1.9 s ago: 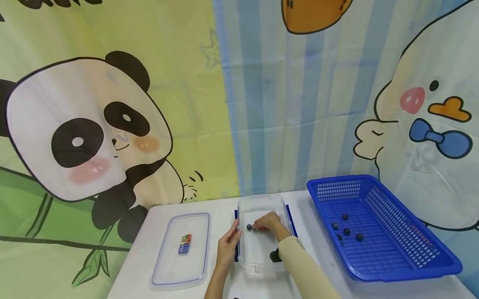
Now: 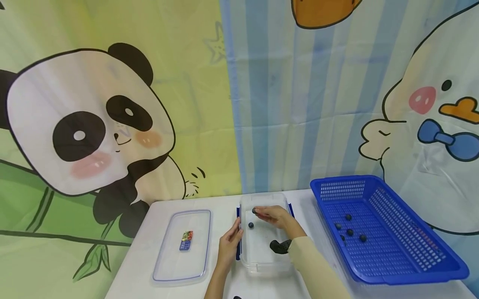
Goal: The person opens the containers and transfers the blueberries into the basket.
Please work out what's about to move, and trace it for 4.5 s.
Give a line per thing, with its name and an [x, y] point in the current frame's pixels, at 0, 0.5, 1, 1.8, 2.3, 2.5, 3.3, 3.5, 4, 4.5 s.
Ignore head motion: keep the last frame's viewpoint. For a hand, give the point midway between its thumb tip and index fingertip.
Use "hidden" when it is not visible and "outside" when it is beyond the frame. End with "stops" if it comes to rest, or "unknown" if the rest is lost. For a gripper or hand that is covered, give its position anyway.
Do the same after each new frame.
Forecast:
blueberry: [254, 211] [276, 194] [338, 198] [345, 220] [337, 220] stops
right hand: [254, 210] [276, 194] [340, 198] [346, 222] [346, 223] [340, 209] [252, 211] [250, 217] [251, 223] [248, 226]

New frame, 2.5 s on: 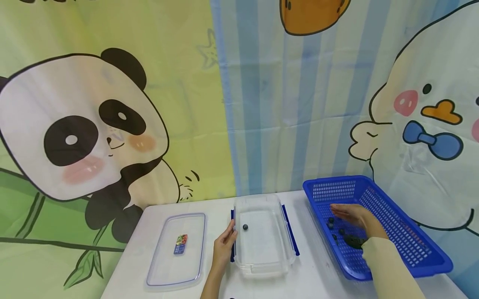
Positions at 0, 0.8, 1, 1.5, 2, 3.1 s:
right hand: [331, 209] [245, 213] [244, 218] [245, 225] [242, 228] [243, 228]

